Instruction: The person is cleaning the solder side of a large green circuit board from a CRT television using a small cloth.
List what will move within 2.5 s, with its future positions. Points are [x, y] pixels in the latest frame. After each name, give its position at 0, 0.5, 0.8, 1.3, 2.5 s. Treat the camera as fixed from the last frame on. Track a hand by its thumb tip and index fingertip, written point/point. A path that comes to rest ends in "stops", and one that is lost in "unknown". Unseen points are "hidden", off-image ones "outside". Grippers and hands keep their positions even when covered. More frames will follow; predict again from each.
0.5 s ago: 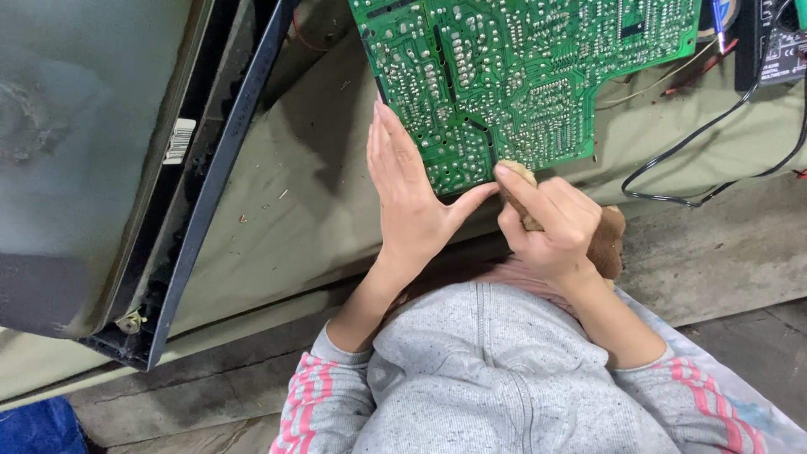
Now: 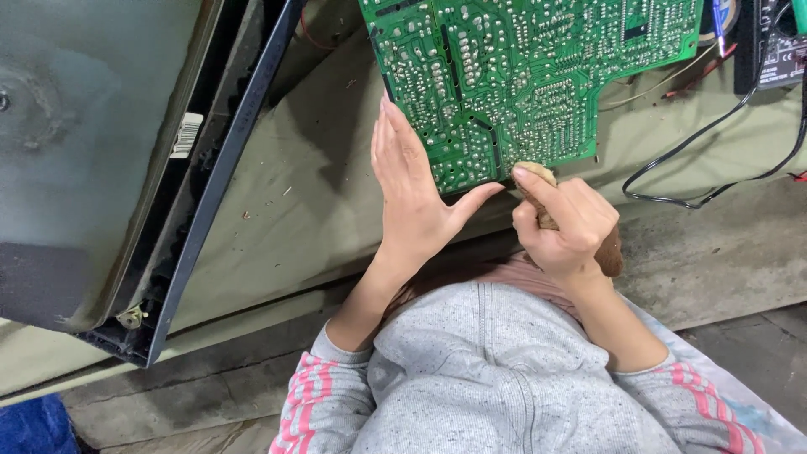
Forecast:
small brown cloth: [546, 212] [528, 211] [531, 213] [535, 211] [541, 210]
right hand: [542, 189]/[518, 176] [527, 190]/[518, 162] [526, 192]/[517, 168] [528, 186]/[523, 167] [541, 186]/[525, 164]

